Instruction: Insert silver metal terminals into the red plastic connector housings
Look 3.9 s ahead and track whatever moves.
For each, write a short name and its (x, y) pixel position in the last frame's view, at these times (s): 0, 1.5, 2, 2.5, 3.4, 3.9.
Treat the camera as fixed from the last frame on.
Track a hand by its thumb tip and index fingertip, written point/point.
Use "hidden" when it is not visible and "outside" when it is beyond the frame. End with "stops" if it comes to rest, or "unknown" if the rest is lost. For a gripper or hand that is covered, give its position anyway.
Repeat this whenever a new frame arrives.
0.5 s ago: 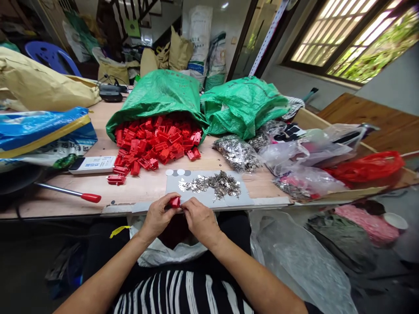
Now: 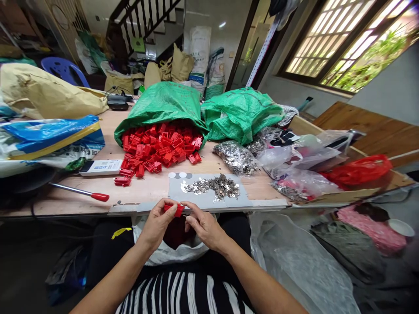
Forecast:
red plastic connector housing: (175, 209) (174, 222) hidden hidden hidden hidden
red plastic connector housing: (154, 167) (154, 167) (154, 167) (158, 191) (176, 213) (178, 216)
small thin metal screwdriver: (187, 215) hidden hidden (169, 194) (197, 202) (212, 207)
small silver metal terminal: hidden hidden hidden hidden (216, 200) (198, 206)
left hand: (177, 206)/(175, 204) (175, 217)/(174, 218) (179, 222)/(179, 217) (168, 215)/(165, 206) (178, 217)/(177, 204) (182, 221)/(180, 209)
right hand: (188, 218)/(181, 204) (182, 202)/(177, 200) (154, 186)/(150, 173) (162, 200)/(158, 191) (220, 201)/(217, 200) (203, 205)/(204, 207)

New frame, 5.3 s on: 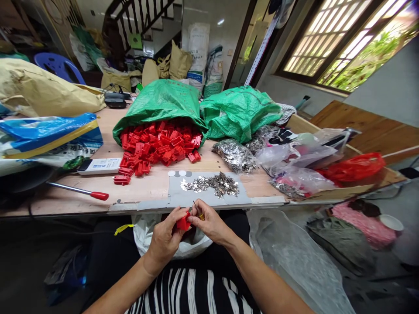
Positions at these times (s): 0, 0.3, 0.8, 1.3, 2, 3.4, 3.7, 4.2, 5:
red plastic connector housing: (184, 223) (183, 224) (185, 227) (179, 215) (177, 208) (182, 210) (179, 201) stops
small thin metal screwdriver: (196, 210) (198, 211) (199, 215) (205, 205) (212, 193) (199, 204) (190, 204) (189, 205) (186, 206)
left hand: (185, 225)/(189, 213) (187, 228)/(189, 216) (191, 233)/(190, 221) (183, 221)/(178, 210) (179, 212)/(174, 196) (182, 212)/(180, 196) (182, 207)/(182, 195) stops
right hand: (187, 217)/(195, 216) (187, 221)/(196, 218) (193, 228)/(192, 219) (208, 191)/(208, 191) (201, 196)/(203, 196) (194, 208)/(193, 208) (194, 207)/(189, 202) (192, 206)/(188, 205) (191, 206)/(187, 205)

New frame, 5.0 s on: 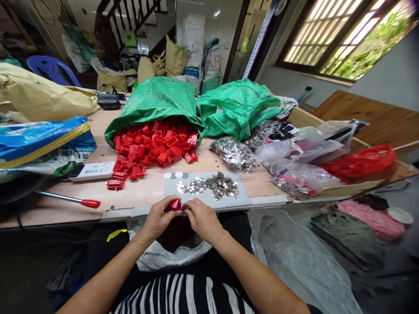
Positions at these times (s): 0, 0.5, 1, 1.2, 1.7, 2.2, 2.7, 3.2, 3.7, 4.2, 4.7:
red plastic connector housing: (175, 205) (175, 216) (176, 219) (177, 217) hidden hidden hidden hidden hidden hidden hidden
red plastic connector housing: (190, 157) (190, 157) (190, 157) (190, 157) (190, 157) (183, 162) (168, 226) (170, 223) (170, 221) (171, 218) (174, 221)
small thin metal screwdriver: (183, 210) hidden hidden hidden hidden hidden (185, 222) hidden hidden hidden hidden
small silver metal terminal: hidden hidden hidden hidden hidden hidden hidden (219, 198) (209, 200) (207, 200) (184, 216)
left hand: (180, 210)/(180, 200) (172, 209)/(171, 211) (171, 211)/(174, 211) (172, 212)/(174, 215) (174, 225)/(174, 224) (172, 223)/(172, 221) (173, 225)/(172, 214) (178, 227)/(172, 218) (176, 225)/(171, 213) (178, 222)/(172, 211) (178, 224)/(178, 211)
right hand: (187, 210)/(183, 209) (184, 222)/(176, 206) (183, 217)/(177, 213) (184, 212)/(177, 212) (190, 175)/(188, 168) (182, 173)/(179, 170) (180, 231)/(169, 222) (221, 201)/(222, 201) (213, 203)/(211, 204) (210, 204)/(208, 205) (187, 218)/(183, 219)

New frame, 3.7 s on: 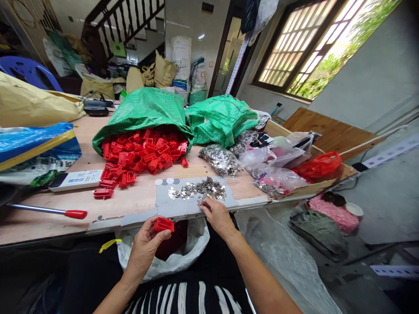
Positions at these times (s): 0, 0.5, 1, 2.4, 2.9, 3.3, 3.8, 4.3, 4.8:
red plastic connector housing: (164, 225) (165, 222) (167, 225) (170, 234) (172, 238) (160, 225) (160, 223) (161, 219) (164, 217)
small thin metal screwdriver: hidden hidden hidden (184, 219) (185, 224) (188, 217) (191, 209) (194, 202) (189, 207)
small silver metal terminal: (200, 203) (198, 204) (177, 219) hidden hidden hidden hidden hidden hidden
left hand: (169, 229)/(163, 219) (171, 226)/(165, 216) (171, 229)/(170, 216) (174, 236)/(175, 223) (175, 244)/(177, 230) (166, 229)/(164, 219) (166, 228)/(163, 219) (163, 220)/(162, 207) (166, 217)/(165, 202)
right hand: (203, 206)/(201, 207) (201, 207)/(199, 208) (179, 222)/(176, 222) (176, 231)/(181, 224) (181, 239)/(180, 230) (196, 198)/(193, 197) (188, 197)/(188, 198) (186, 203)/(185, 203) (178, 220)/(174, 223)

